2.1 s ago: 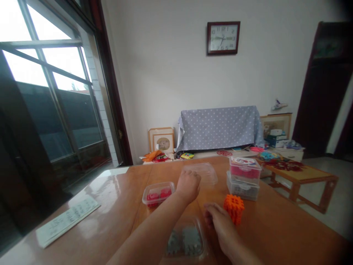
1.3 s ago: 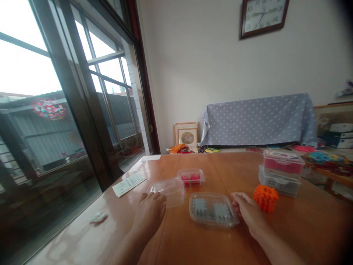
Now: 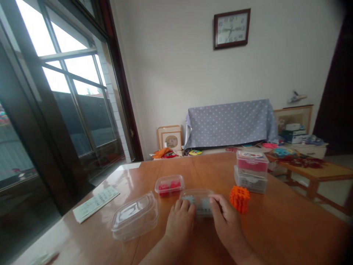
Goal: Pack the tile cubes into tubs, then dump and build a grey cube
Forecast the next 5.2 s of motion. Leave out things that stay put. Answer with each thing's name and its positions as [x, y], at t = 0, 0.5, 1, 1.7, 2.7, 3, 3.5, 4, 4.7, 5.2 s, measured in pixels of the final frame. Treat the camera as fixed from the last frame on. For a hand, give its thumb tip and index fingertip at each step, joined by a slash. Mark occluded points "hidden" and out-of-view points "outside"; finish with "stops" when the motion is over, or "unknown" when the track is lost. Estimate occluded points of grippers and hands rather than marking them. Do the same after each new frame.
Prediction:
clear tub of grey tiles: [198, 202] [209, 183] [211, 177] [210, 176] [212, 176] stops
clear tub of red tiles: [169, 185] [169, 185] [169, 185] [169, 185] [169, 185] [169, 185] [169, 185] [174, 184] [172, 184] [181, 171]
left hand: [191, 217]/[194, 214] [202, 190]/[203, 187] [207, 184]/[208, 180] [204, 183]/[206, 181] [210, 180]/[207, 181] [209, 178]/[207, 179] [198, 177]/[198, 176] [173, 190]/[173, 186] [170, 189]/[172, 186] [178, 178]/[181, 176]

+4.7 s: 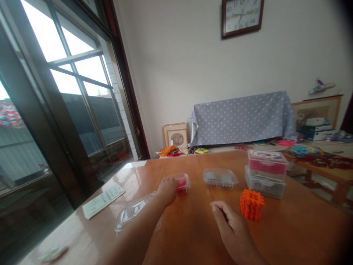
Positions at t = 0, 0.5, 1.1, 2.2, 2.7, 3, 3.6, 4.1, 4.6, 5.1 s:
clear tub of red tiles: [177, 184] [186, 171] [220, 168] [220, 172] stops
clear plastic tub: [137, 215] [137, 215] [137, 215] [137, 215] [137, 215] [144, 220] [192, 216] [195, 217] [194, 217] [195, 207]
clear plastic lid: [134, 210] [134, 210] [134, 210] [134, 210] [134, 210] [142, 211] [191, 210] [178, 194] [160, 197] [167, 208]
left hand: [175, 190]/[177, 187] [183, 178]/[186, 176] [217, 173]/[219, 170] [216, 181]/[216, 176] [139, 191]/[139, 190] [131, 203]/[131, 205] [189, 226]/[179, 204] [174, 204]/[174, 198] [155, 197]/[159, 205] [160, 203]/[158, 211]
right hand: [215, 208]/[211, 212] [214, 208]/[210, 213] [219, 207]/[213, 208] [219, 206]/[214, 210] [211, 211]/[209, 214] [209, 215]/[209, 217] [218, 205]/[216, 209] [214, 207]/[213, 202] [212, 210]/[214, 202] [212, 208]/[212, 206]

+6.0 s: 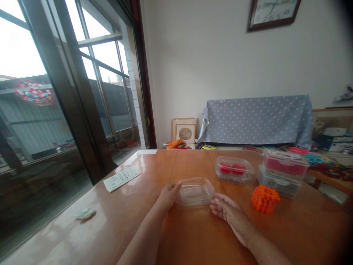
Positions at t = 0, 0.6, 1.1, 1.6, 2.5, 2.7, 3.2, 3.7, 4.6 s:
stack of orange tiles: [265, 199] [265, 199] [265, 199] [265, 199] [257, 202] [244, 207] [216, 216] [204, 220] [203, 219]
left hand: [183, 181]/[179, 193] [189, 197]/[184, 194] [190, 184]/[187, 188] [241, 183]/[240, 188] [245, 188]/[256, 194] [236, 194]/[244, 198] [204, 203]/[216, 204] [192, 209]/[203, 209] [189, 207]/[201, 211]
right hand: [217, 199]/[214, 196] [216, 198]/[214, 193] [245, 189]/[237, 187] [312, 196]/[289, 194] [272, 193]/[255, 193] [259, 197]/[242, 196] [229, 203]/[214, 203] [216, 205]/[202, 205] [217, 206]/[204, 206]

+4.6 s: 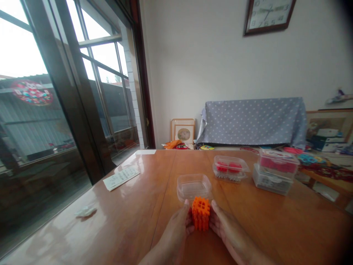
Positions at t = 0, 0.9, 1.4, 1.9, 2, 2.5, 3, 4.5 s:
clear plastic tub: [194, 188] [194, 188] [196, 187] [202, 190] stops
orange lattice tile: hidden hidden hidden hidden hidden [202, 204] [207, 188] [192, 191]
left hand: [188, 202]/[199, 206] [170, 187]/[174, 191] [182, 178]/[185, 182] [185, 178]/[189, 186] [185, 179]/[188, 185] [190, 185]/[191, 185] [189, 188]/[192, 184] [190, 192]/[191, 184]
right hand: [214, 201]/[201, 202] [221, 191]/[213, 194] [219, 181]/[216, 185] [225, 183]/[224, 183] [218, 190]/[216, 186] [209, 216]/[205, 198] [212, 194]/[210, 186] [205, 197]/[202, 193]

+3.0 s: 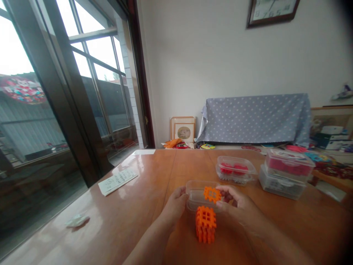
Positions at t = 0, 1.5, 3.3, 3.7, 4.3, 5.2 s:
orange lattice tile: [212, 194] [195, 198] [195, 198] hidden hidden hidden
orange lattice tile: hidden hidden [202, 191] [195, 196] [197, 199] [197, 199]
right hand: [218, 203]/[215, 191] [210, 207]/[207, 200] [207, 198]/[204, 188] [202, 202]/[199, 195] [208, 192]/[205, 188] [219, 190]/[215, 189]

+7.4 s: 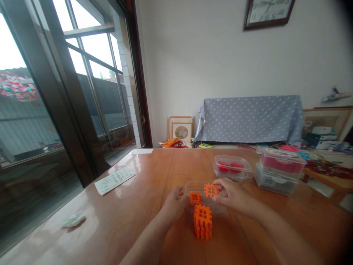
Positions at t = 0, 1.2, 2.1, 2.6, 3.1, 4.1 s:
orange lattice tile: [211, 190] [209, 199] [207, 198] [207, 198] hidden hidden
orange lattice tile: hidden hidden [203, 213] [212, 192] [210, 193] [208, 197]
right hand: [215, 198]/[213, 189] [211, 194]/[208, 187] [210, 229]/[208, 214] [218, 202]/[214, 192] [217, 202]/[210, 189] [210, 205]/[207, 198]

